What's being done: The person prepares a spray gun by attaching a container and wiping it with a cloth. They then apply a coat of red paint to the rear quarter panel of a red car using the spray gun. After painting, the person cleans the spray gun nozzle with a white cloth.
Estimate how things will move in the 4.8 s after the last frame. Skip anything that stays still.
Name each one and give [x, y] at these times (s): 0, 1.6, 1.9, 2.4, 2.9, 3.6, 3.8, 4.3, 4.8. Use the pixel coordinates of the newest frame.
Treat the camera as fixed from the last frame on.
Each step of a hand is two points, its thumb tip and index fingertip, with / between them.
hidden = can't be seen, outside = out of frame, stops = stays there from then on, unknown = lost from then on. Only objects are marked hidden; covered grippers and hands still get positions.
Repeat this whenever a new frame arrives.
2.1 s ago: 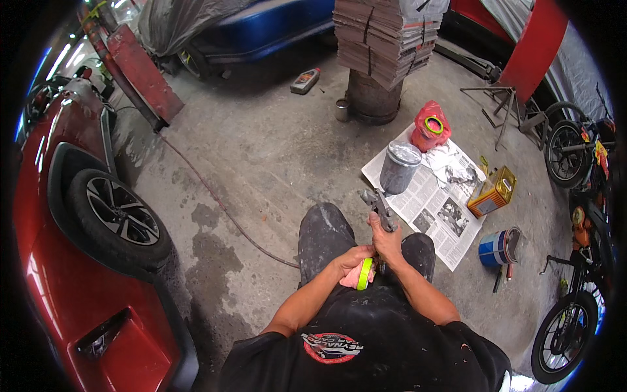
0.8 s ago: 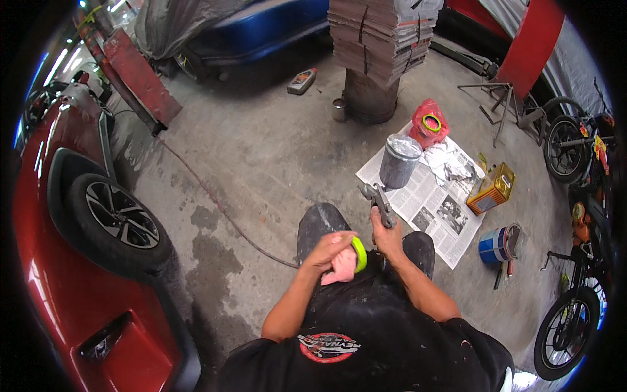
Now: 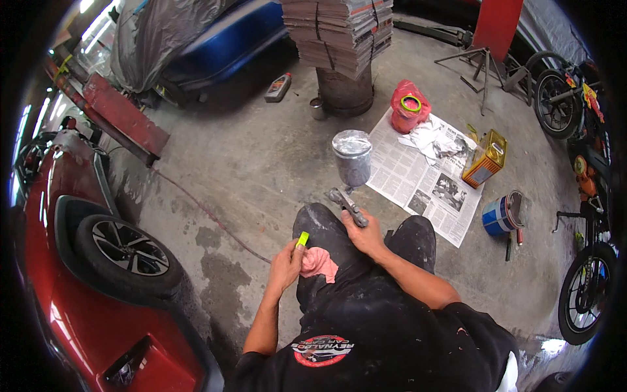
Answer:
metal spray gun with paint cup: [348, 194] [385, 168] [365, 163] [350, 190] [343, 191] stops
neon yellow masking tape roll: [302, 241] [297, 224] [272, 228] [274, 217] [309, 186] [316, 206] [314, 217] [291, 231] [317, 236]
strip of neon yellow tape: hidden hidden hidden [307, 232] [337, 213] [358, 190] [367, 177] [330, 207] [343, 237]
left hand: [301, 247]/[300, 244] [290, 233]/[301, 234] [244, 240]/[264, 228] [247, 236]/[268, 215] [270, 199]/[301, 175] [338, 222]/[325, 217] [327, 232]/[319, 232] [282, 222]/[296, 226] [295, 224]/[307, 218]
right hand: [344, 213]/[347, 218] [374, 179]/[375, 194] [360, 174]/[370, 185] [355, 205]/[370, 196] [330, 217]/[328, 206] [381, 179]/[373, 184] [411, 152]/[400, 157] [436, 160]/[430, 156] [333, 222]/[332, 217]

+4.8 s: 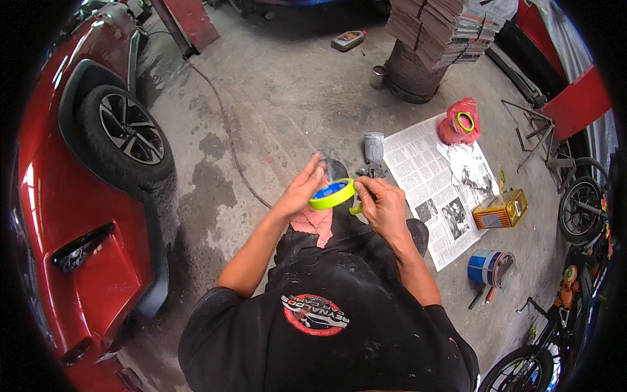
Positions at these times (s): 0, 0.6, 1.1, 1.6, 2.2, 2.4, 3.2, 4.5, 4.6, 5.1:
neon yellow masking tape roll: [332, 193] [323, 162] [341, 143] [332, 147] [274, 160] [256, 163] [294, 191] [299, 150] [301, 154] [305, 161]
strip of neon yellow tape: [357, 207] [361, 199] [363, 200] [370, 183] [378, 162] [377, 154] [331, 174] [317, 173] [317, 175] [329, 180]
left hand: [316, 170]/[328, 170] [332, 188]/[329, 177] [340, 181]/[352, 159] [346, 173]/[335, 169] [260, 148]/[260, 144] [259, 159]/[254, 150] [321, 200]/[311, 203] [304, 146]/[302, 134] [306, 149]/[305, 134] [307, 159]/[309, 140]
right hand: [357, 188]/[359, 182] [374, 188]/[372, 185] [355, 179]/[373, 156] [361, 176]/[358, 167] [408, 149]/[405, 136] [377, 133]/[373, 115] [362, 167]/[360, 161] [318, 159]/[316, 133] [319, 169]/[315, 150] [331, 164]/[327, 153]

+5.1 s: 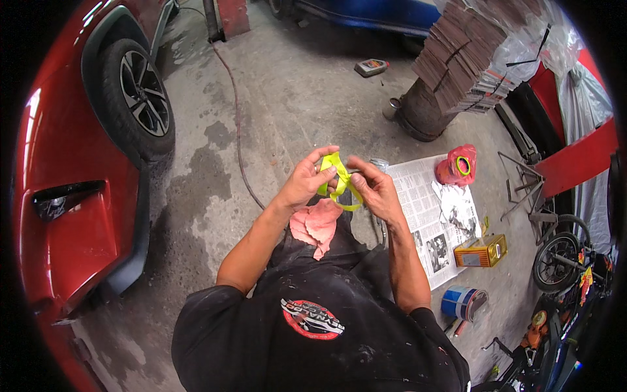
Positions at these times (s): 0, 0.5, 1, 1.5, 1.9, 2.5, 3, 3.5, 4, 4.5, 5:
neon yellow masking tape roll: [328, 169] [330, 167] [360, 198] [374, 183] [353, 175] [336, 174] [292, 177] [295, 180] [320, 171] [312, 199] [293, 220]
strip of neon yellow tape: [347, 191] [370, 194] [375, 187] [381, 192] [353, 185] [369, 198] [372, 194] [383, 155] [282, 100] [243, 83] [243, 83]
left hand: [333, 167]/[335, 150] [345, 184]/[349, 172] [372, 179]/[374, 179] [377, 195]/[376, 196] [346, 165]/[349, 188] [348, 182]/[345, 185] [298, 171]/[285, 155] [298, 166]/[291, 156] [311, 171]/[321, 154] [326, 191]/[356, 174] [365, 179]/[369, 166]
right hand: [353, 176]/[350, 165] [387, 162]/[382, 188] [392, 175]/[383, 153] [412, 176]/[375, 158] [357, 191]/[362, 171] [372, 182]/[378, 199] [375, 193]/[390, 163] [384, 158]/[391, 145] [328, 179]/[334, 170] [309, 229]/[316, 199] [327, 220]/[322, 206]

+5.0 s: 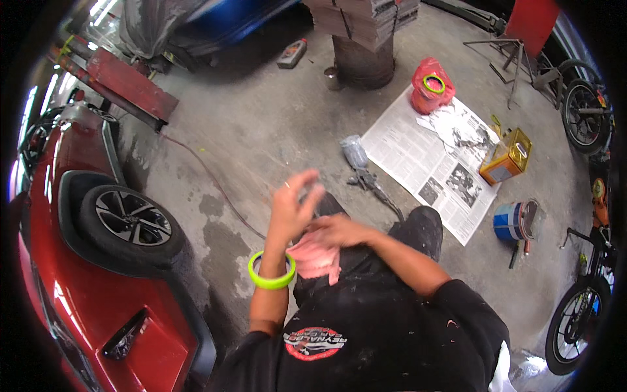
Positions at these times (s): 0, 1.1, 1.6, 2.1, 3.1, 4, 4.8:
metal spray gun with paint cup: [362, 174] [379, 134] [390, 132] [365, 147] [356, 153] [341, 175] [362, 133]
neon yellow masking tape roll: [271, 269] [296, 292] [297, 288] [298, 284] [297, 285] [296, 286] [315, 261]
pink cloth: [316, 258] [323, 230] [320, 228] [322, 224] [320, 224] [322, 224] [363, 233]
left hand: [317, 190]/[314, 175] [322, 234]/[322, 217] [323, 232]/[320, 216] [324, 229]/[322, 213] [319, 227]/[320, 212] [318, 227]/[320, 211] [365, 197]/[376, 200]
right hand: [316, 241]/[309, 227] [372, 160]/[369, 167] [384, 160]/[387, 175] [363, 167]/[363, 183] [349, 177]/[358, 190] [335, 205]/[349, 206] [367, 144]/[365, 164]

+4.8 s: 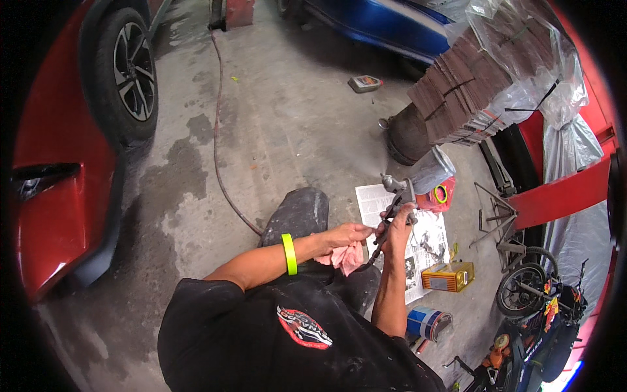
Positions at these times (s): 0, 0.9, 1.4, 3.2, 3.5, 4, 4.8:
metal spray gun with paint cup: [407, 192] [405, 200] [405, 200] [380, 198] [379, 199] [382, 201] [390, 204]
neon yellow masking tape roll: [289, 254] [289, 265] [286, 265] stops
pink cloth: [343, 257] [345, 271] [341, 273] [335, 268] stops
left hand: [372, 233]/[373, 241] [370, 254]/[374, 252] [365, 251]/[367, 259] [357, 249]/[362, 252] [358, 252]/[363, 254] [358, 253]/[362, 258] [356, 251]/[356, 253]
right hand: [413, 203]/[391, 212] [405, 214]/[387, 218] [404, 215]/[386, 223] [366, 207]/[361, 224] [367, 210]/[360, 225] [371, 213]/[362, 227] [381, 214]/[368, 227]

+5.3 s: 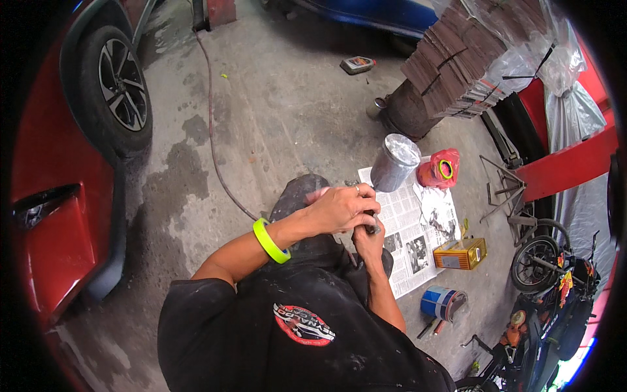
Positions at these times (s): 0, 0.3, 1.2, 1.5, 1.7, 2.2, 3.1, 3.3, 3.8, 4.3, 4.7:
metal spray gun with paint cup: [377, 186] [378, 188] [389, 197] [388, 198] [387, 198] [385, 199] [389, 188] [392, 189] [387, 190] [389, 195] [400, 203]
neon yellow masking tape roll: [270, 241] [279, 247] [282, 255] [282, 258] [278, 255] [281, 251] [275, 258] [275, 258] [275, 259] [273, 257] [240, 197]
pink cloth: [317, 196] [323, 201] [338, 205] [337, 208] [340, 207] [336, 205] [334, 264] [334, 265] [333, 265] [333, 266] [299, 155]
left hand: [372, 218]/[375, 209] [374, 220]/[376, 216] [379, 231]/[388, 226] [379, 232]/[389, 227] [381, 232]/[388, 225] [378, 230]/[384, 225] [360, 242]/[363, 246] [359, 243]/[362, 248] [357, 245]/[362, 249] [356, 247]/[361, 252] [327, 129]/[325, 124]
right hand: [358, 218]/[356, 220] [356, 222]/[356, 228] [362, 227]/[365, 225] [362, 228]/[366, 225] [363, 230]/[364, 227] [363, 227]/[361, 232] [378, 201]/[370, 212] [381, 202]/[371, 215] [377, 205]/[366, 220] [376, 207]/[365, 222] [403, 229]/[383, 221]

